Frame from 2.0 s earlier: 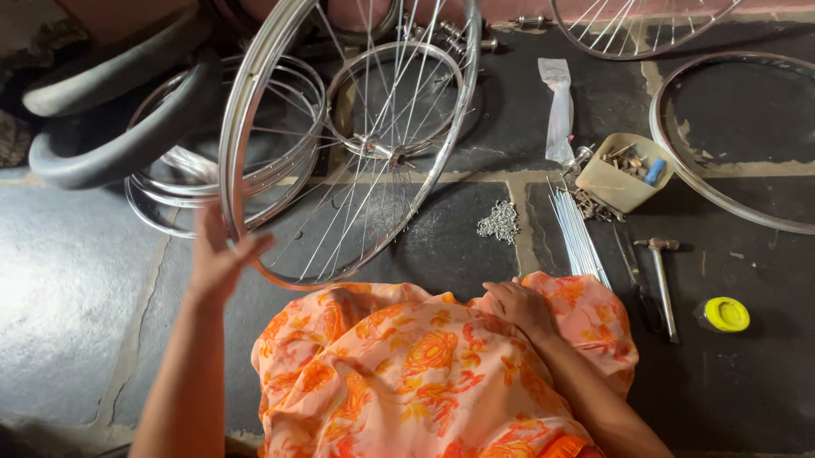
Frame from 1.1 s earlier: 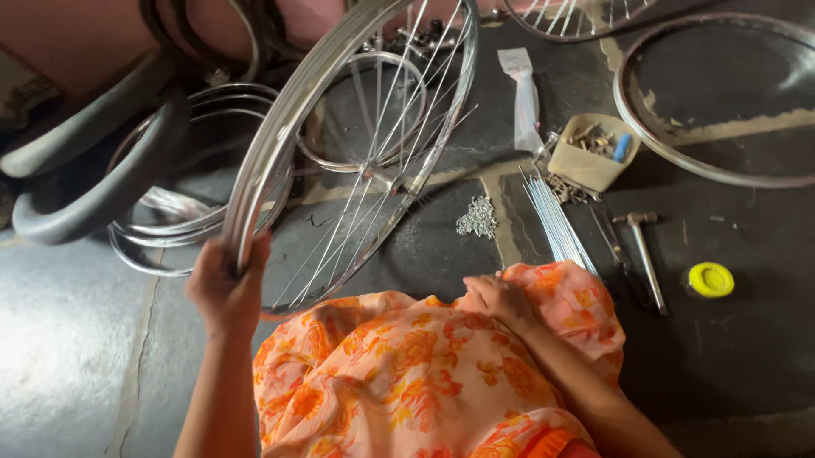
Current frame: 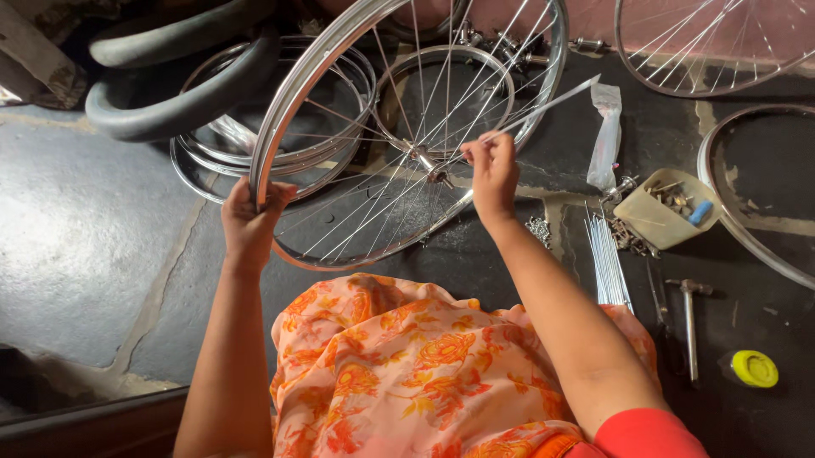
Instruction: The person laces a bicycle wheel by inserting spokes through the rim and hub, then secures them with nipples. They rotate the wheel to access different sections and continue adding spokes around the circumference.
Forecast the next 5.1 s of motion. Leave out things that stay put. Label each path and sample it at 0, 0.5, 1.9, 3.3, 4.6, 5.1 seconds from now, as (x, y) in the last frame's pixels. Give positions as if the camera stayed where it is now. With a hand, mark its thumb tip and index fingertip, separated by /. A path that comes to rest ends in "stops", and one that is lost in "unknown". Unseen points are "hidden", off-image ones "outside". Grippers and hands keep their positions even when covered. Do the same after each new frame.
partly laced bicycle wheel: (410, 130) (431, 129) (444, 142) (463, 153) (452, 161) (455, 142)
thin metal spoke: (516, 125) (504, 226) (445, 93) (477, 111) hidden hidden
left hand: (284, 192)/(277, 190) (313, 195)/(307, 192) (433, 87)/(438, 13) (447, 120)/(458, 72) (423, 200)/(433, 147) (416, 198)/(434, 146)
right hand: (474, 143)/(478, 143) (477, 200)/(474, 192) (453, 123)/(454, 85) (526, 46)/(522, 87) (534, 182)/(534, 173) (529, 270)/(535, 267)

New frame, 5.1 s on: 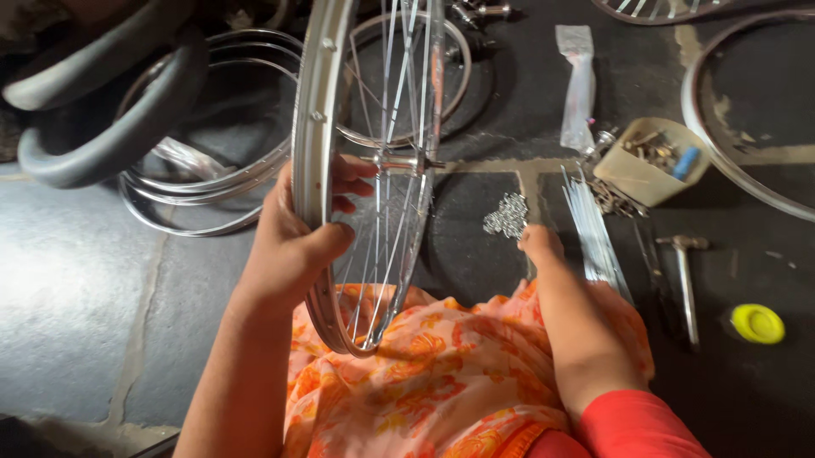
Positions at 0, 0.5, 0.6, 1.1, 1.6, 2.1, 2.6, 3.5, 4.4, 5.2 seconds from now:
partly laced bicycle wheel: (372, 159) (372, 147) (375, 147) (396, 156) (434, 158) (445, 152) (441, 164) (437, 170) (442, 167) (437, 174)
small silver spoke nipple: hidden hidden hidden hidden hidden hidden (550, 271) (507, 252) (530, 254) hidden
left hand: (339, 231)/(349, 168) (310, 240)/(330, 158) (317, 244)/(337, 166) (410, 154)/(404, 105) (458, 228)/(498, 212) (493, 234)/(499, 232) stops
right hand: (517, 243)/(523, 239) (523, 234)/(521, 238) (516, 234)/(519, 232) (514, 259)/(511, 255) (484, 327)/(487, 320) (483, 363)/(485, 352) (564, 277)/(566, 267) (514, 254)/(513, 251) (533, 254)/(539, 246) (513, 248)/(512, 245)

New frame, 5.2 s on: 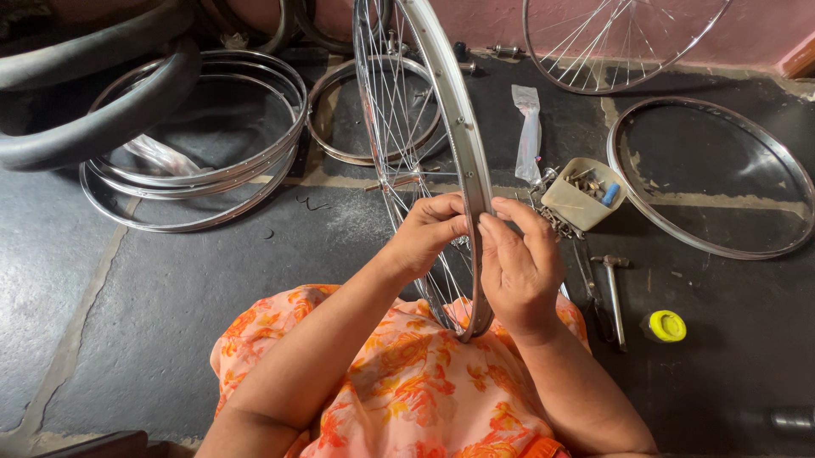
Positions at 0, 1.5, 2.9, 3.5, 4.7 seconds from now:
left hand: (469, 222)/(474, 222) (466, 225)/(485, 219) (455, 181)/(458, 178) (436, 139)/(441, 127) (472, 166)/(466, 120)
right hand: (484, 222)/(485, 215) (478, 319)/(511, 284) (464, 316)/(490, 284) (464, 315)/(485, 288) (467, 120)/(472, 124)

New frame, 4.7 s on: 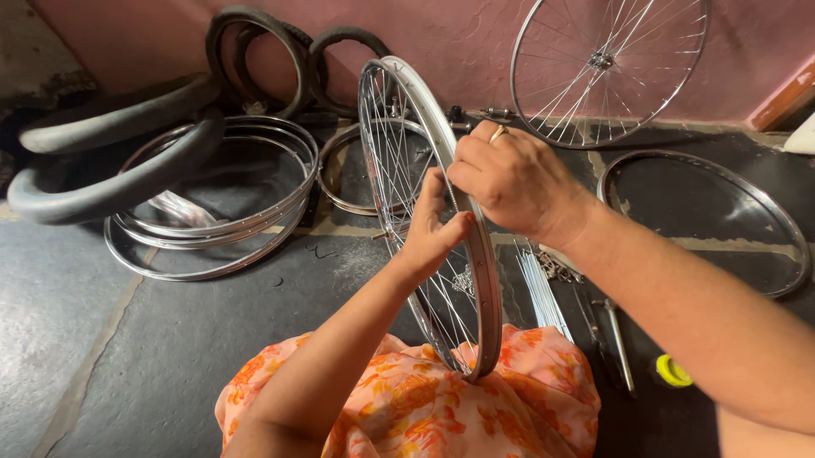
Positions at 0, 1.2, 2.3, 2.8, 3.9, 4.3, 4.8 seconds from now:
partly laced bicycle wheel: (429, 216) (382, 209) (379, 182) (383, 180) (391, 184) stops
thin metal spoke: hidden hidden hidden hidden hidden (439, 183) (383, 170)
left hand: (471, 215)/(464, 175) (351, 187)/(373, 145) (318, 158)/(335, 100) (326, 169)/(343, 108) (335, 167)/(360, 111) (340, 161)/(359, 112) (368, 141)/(363, 104)
right hand: (465, 176)/(469, 179) (476, 274)/(478, 252) (481, 272)/(479, 263) (413, 211)/(410, 198) (408, 197)/(410, 197) (424, 183)/(423, 183) (398, 195)/(395, 162)

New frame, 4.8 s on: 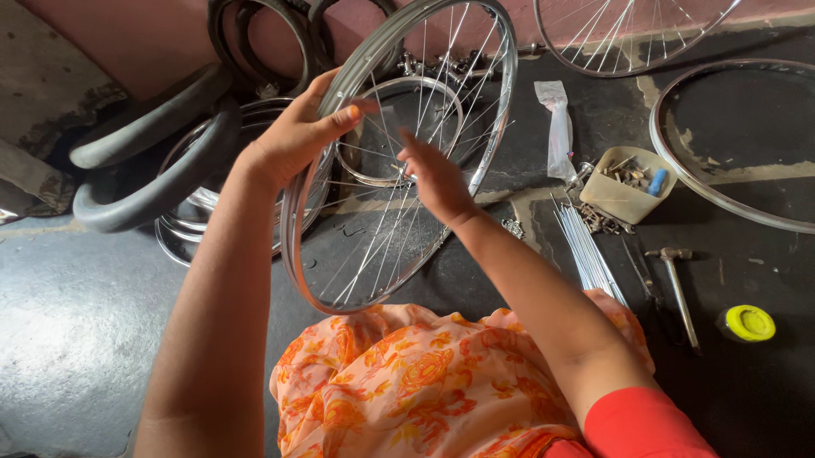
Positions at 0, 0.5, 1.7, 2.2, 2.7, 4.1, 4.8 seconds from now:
partly laced bicycle wheel: (400, 155) (397, 156) (399, 162) (398, 164) (397, 165) (397, 170) (394, 171)
thin metal spoke: (392, 140) (386, 137) (383, 137) (383, 133) (372, 153) (369, 191) hidden
left hand: (361, 115)/(355, 72) (364, 97)/(347, 52) (354, 141)/(350, 70) (336, 147)/(341, 70) (326, 153)/(332, 80) (325, 193)/(327, 122) (372, 173)/(368, 134)
right hand: (413, 164)/(402, 130) (415, 169)/(390, 131) (389, 149)/(376, 147) (377, 140)/(374, 144) (357, 161)/(353, 147) (410, 107)/(396, 104) (376, 162)/(366, 155)

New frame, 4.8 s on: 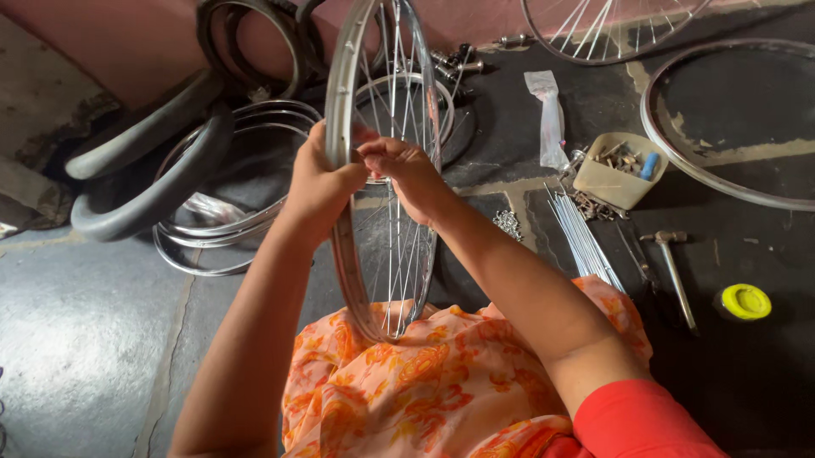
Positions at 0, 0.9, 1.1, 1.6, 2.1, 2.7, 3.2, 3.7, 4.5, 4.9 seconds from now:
partly laced bicycle wheel: (383, 165) (382, 150) (380, 149) (381, 154) (429, 160) (445, 176) (441, 177) (436, 180) (434, 178) (429, 179)
small silver spoke nipple: hidden hidden hidden hidden hidden hidden (531, 210) (468, 186) hidden hidden
left hand: (361, 169)/(356, 130) (315, 197)/(335, 138) (313, 197)/(333, 137) (323, 198)/(328, 151) (463, 174)/(443, 143) (480, 193)/(491, 191) (468, 187)/(477, 184) (474, 186)/(479, 180) (470, 185)/(475, 180) (464, 191)/(475, 180)
right hand: (366, 157)/(356, 151) (475, 259)/(473, 260) (481, 262)/(479, 263) (493, 229)/(496, 224) (454, 311)/(452, 304) (482, 337)/(479, 332) (542, 223)/(537, 215) (474, 187)/(470, 179) (468, 201)/(458, 183) (481, 224)/(461, 188)

